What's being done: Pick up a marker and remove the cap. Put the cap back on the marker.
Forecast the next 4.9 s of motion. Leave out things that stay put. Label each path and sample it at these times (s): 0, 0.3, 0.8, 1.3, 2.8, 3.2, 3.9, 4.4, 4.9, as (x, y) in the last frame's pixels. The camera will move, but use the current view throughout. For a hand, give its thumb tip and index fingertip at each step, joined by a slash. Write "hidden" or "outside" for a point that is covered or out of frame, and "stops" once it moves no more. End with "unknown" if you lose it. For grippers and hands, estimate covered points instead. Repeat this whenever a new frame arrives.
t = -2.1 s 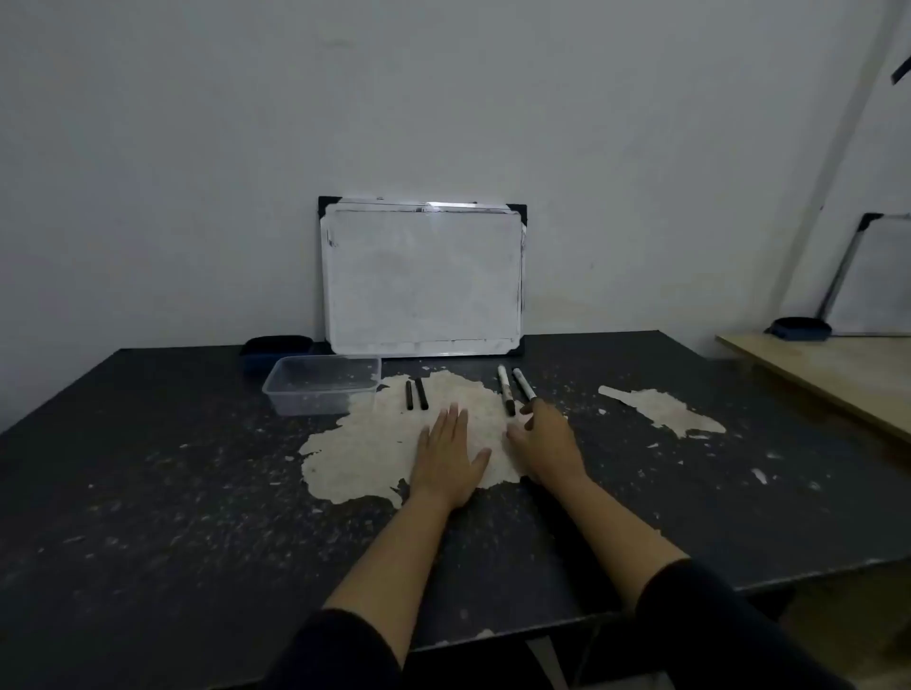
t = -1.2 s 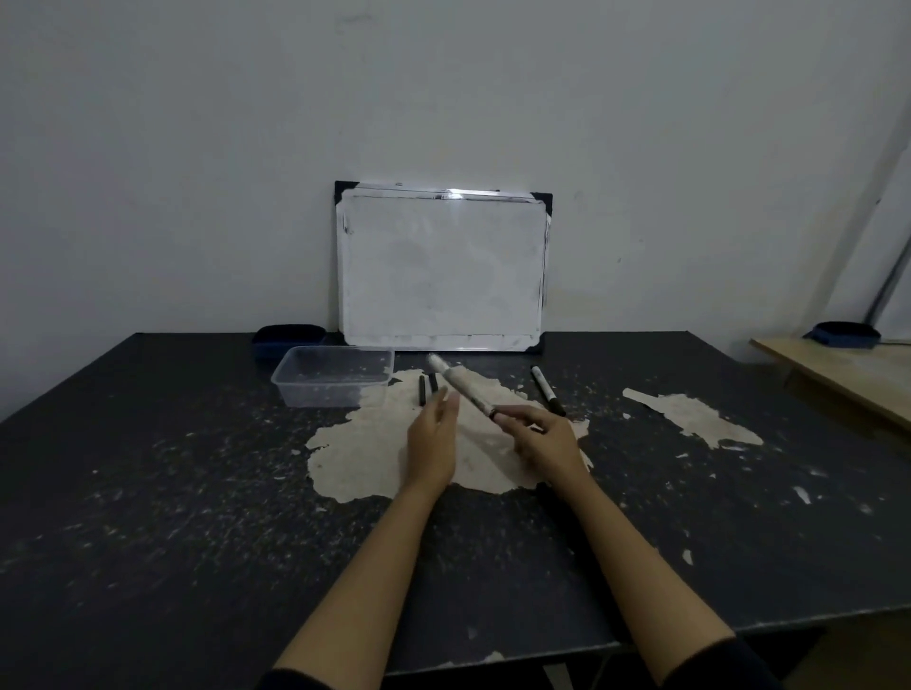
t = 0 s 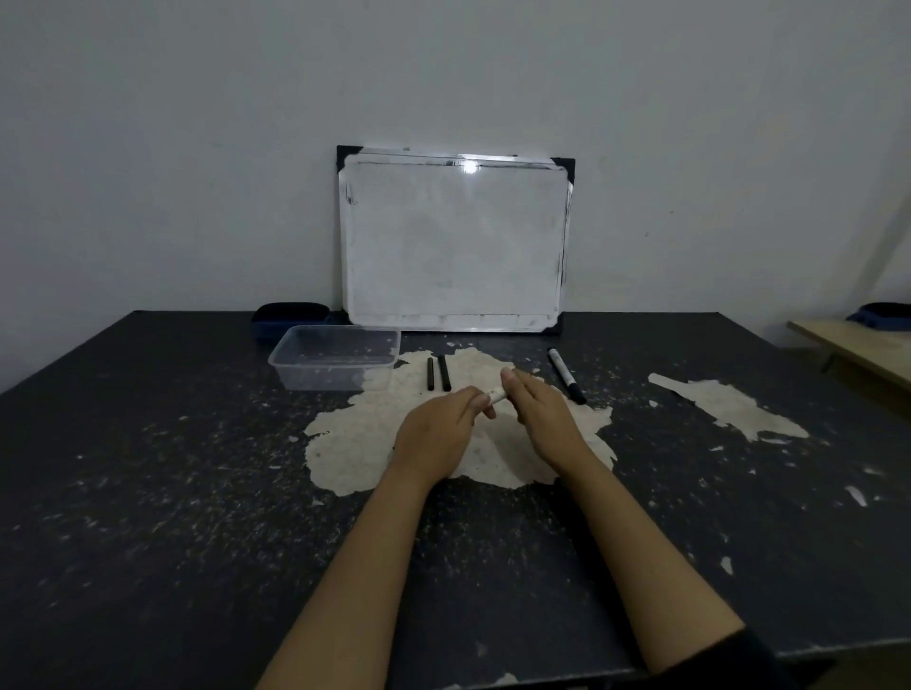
white marker with printed label: (467, 411) (464, 423) (443, 421) (465, 392) (509, 376) (512, 387) (429, 351) (440, 351) (438, 361)
small white marker end plug: (505, 391) (503, 392) (513, 396) hidden (512, 413) stops
dark marker ink cartridge: hidden hidden hidden hidden (459, 403) (429, 412) (351, 319) (368, 356) hidden
left hand: (481, 389)/(492, 412) (476, 388)/(493, 422) (455, 375)/(478, 395) (444, 369)/(456, 373) (463, 393)/(473, 402) (425, 409)/(437, 424) (363, 323)/(354, 342) (355, 352)/(342, 353) (444, 319)/(445, 340)
right hand: (505, 371)/(505, 405) (501, 373)/(503, 407) (520, 377)/(520, 404) (502, 411)/(505, 384) (531, 361)/(529, 349) (522, 392)/(529, 380) (429, 365)/(427, 377) (440, 366)/(438, 376) (437, 371)/(436, 381)

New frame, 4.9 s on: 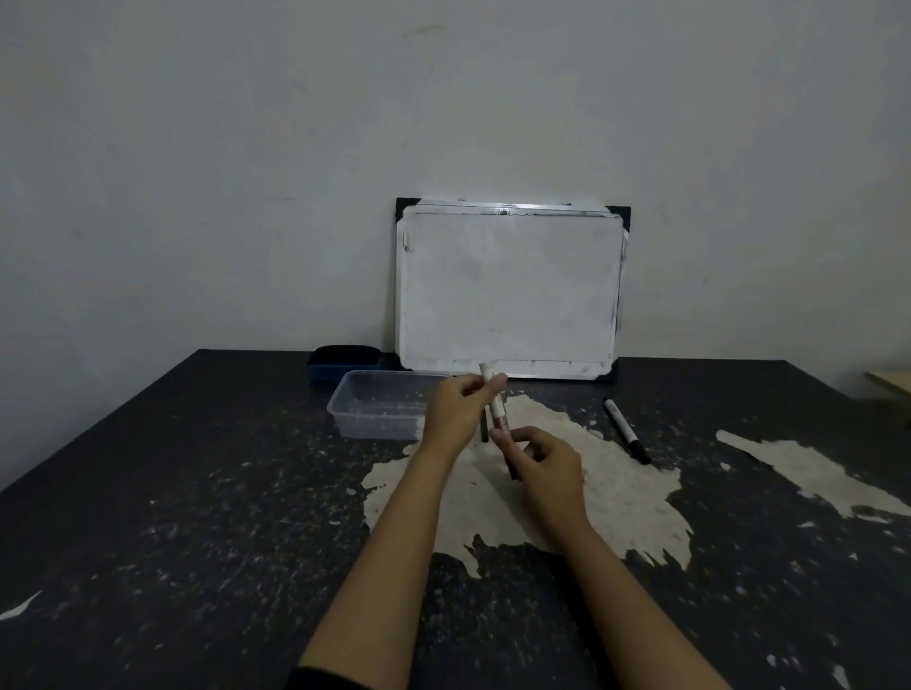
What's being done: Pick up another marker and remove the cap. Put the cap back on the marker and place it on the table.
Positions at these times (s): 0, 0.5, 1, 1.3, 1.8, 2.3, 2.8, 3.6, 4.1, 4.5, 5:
white marker with printed label: (500, 418) (443, 428) (464, 443) (471, 428) (473, 443) (479, 452) (483, 459) (495, 462) (490, 457) (491, 450) (529, 457)
small white marker end plug: (575, 473) (575, 473) (575, 473) (575, 473) (575, 473) (575, 473) (575, 473) (548, 426) (531, 426) (535, 426) (557, 405)
black marker ink cartridge: hidden (494, 417) (522, 377) (522, 389) (534, 409) (538, 412) hidden hidden hidden hidden hidden
left hand: (505, 373)/(503, 393) (439, 374)/(446, 390) (481, 395)/(490, 395) (485, 398)/(493, 394) (490, 424)/(499, 420) (500, 425)/(507, 422) (507, 418)/(514, 423) (520, 436)/(528, 431) (509, 428)/(523, 432) (512, 426)/(523, 422) (540, 435)/(551, 441)
right hand: (498, 428)/(496, 438) (496, 424)/(503, 437) (540, 403)/(539, 400) (553, 400)/(547, 393) (567, 399)/(558, 384) (563, 399)/(565, 394) (555, 413)/(552, 414) (556, 425)/(551, 417) (541, 422)/(533, 413) (540, 417)/(536, 416) (564, 398)/(562, 393)

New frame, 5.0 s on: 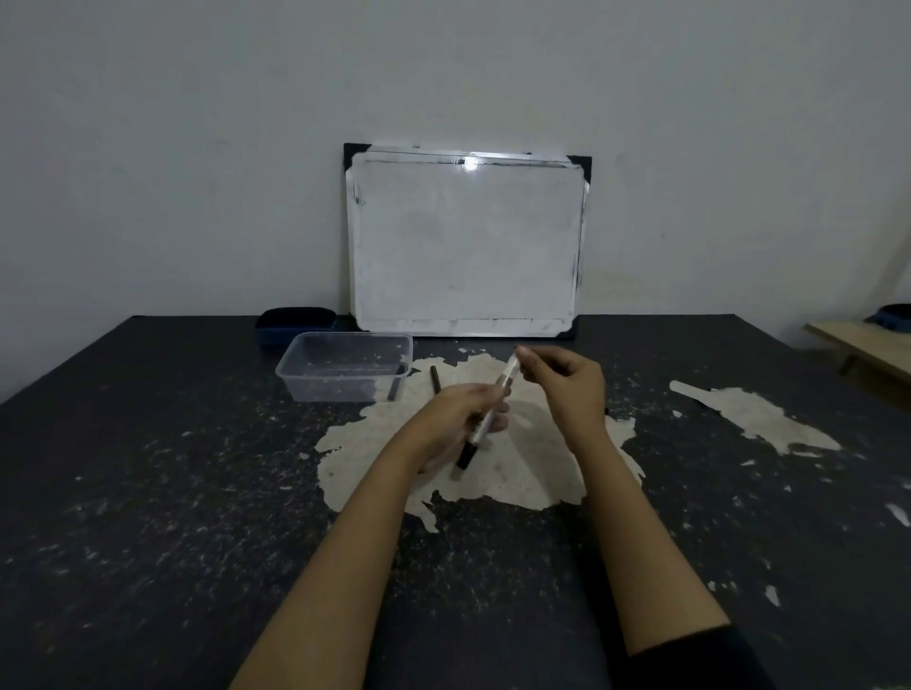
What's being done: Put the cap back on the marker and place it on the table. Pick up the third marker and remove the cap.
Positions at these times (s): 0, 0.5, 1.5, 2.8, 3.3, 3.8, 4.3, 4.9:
white marker with printed label: (488, 413) (541, 392) (572, 379) (568, 372) stops
plain white marker with black cap: (585, 383) (586, 380) (607, 365) (482, 397) (490, 404) (519, 390) (537, 379) (537, 370)
small white marker end plug: (515, 359) (534, 350) (568, 353) (559, 353) stops
small black marker end plug: hidden hidden hidden (449, 353) (444, 352) (445, 364) (462, 383) (481, 407)
left hand: (499, 390)/(510, 396) (544, 388)/(541, 396) (560, 352)/(552, 377) (444, 343)/(462, 343) (442, 344)/(454, 346) (445, 357)/(454, 360) (509, 421)/(482, 410) (483, 396)/(507, 409)
right hand: (523, 351)/(522, 348) (584, 376)/(593, 379) (612, 369)/(610, 364) (487, 387)/(474, 413) (488, 386)/(482, 413) (525, 380)/(503, 403) (536, 378)/(537, 377) (546, 352)/(542, 364)

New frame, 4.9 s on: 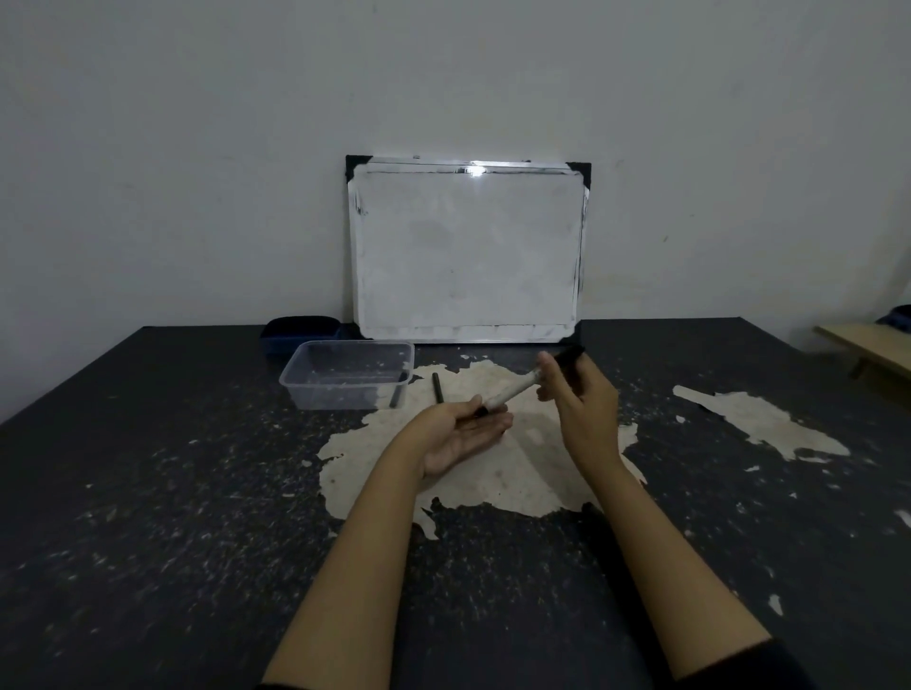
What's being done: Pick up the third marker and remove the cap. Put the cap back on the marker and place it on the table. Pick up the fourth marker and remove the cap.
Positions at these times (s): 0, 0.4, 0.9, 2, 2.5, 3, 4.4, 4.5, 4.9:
plain white marker with black cap: (535, 377) (570, 364) (531, 362) (502, 377) (478, 389) (403, 379) (433, 403) (437, 406) (442, 408)
small black marker end plug: (481, 413) (493, 429) stops
dark gray marker ink cartridge: (437, 388) (437, 388) (437, 388) (437, 388) (437, 388) (435, 390) (494, 380) (486, 381) hidden
black marker ink cartridge: (481, 411) (486, 394) (444, 341) hidden (376, 383) stops
left hand: (483, 403)/(507, 415) (468, 401)/(480, 407) (429, 360)/(444, 359) (382, 360)/(369, 369) (456, 352)/(457, 370) (383, 340)/(387, 346) (461, 382)/(462, 387) (465, 384)/(468, 389) (454, 378)/(464, 381)
right hand: (544, 358)/(541, 371) (591, 349)/(575, 357) (538, 372)/(537, 366) (510, 386)/(508, 381) (484, 394)/(485, 391) (441, 388)/(447, 390) (503, 378)/(494, 371) (495, 377)/(499, 360) (494, 367)/(484, 366)

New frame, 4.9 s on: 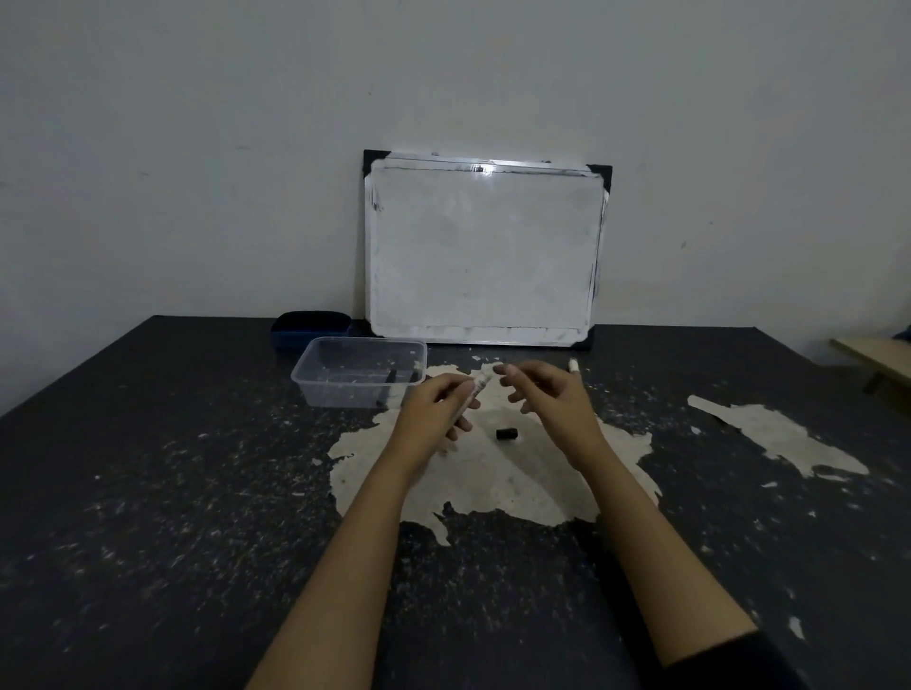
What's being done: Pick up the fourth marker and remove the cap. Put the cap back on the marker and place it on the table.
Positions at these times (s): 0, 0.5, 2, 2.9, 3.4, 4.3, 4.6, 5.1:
white marker with printed label: (576, 373) (576, 373) (576, 373) (576, 373) (576, 373) (576, 373) (608, 383) (610, 373)
plain white marker with black cap: (455, 411) (457, 420) (467, 426) (474, 432) (492, 431) (552, 392) (557, 388) (558, 388)
small black marker end plug: (507, 434) (504, 410) (509, 392) (514, 381) (536, 371) hidden hidden hidden
left hand: (469, 381)/(478, 384) (469, 393)/(478, 399) (496, 402)/(495, 405) (497, 387)/(512, 413) (514, 379)/(538, 405) (557, 376)/(555, 393) (572, 373)/(553, 388) (569, 379)/(555, 388)
right hand: (510, 371)/(500, 370) (508, 417)/(505, 408) (515, 393)/(508, 384) (519, 381)/(512, 379) (539, 355)/(518, 364) (618, 384)/(609, 384) (586, 394)/(592, 398) (592, 394)/(588, 400)

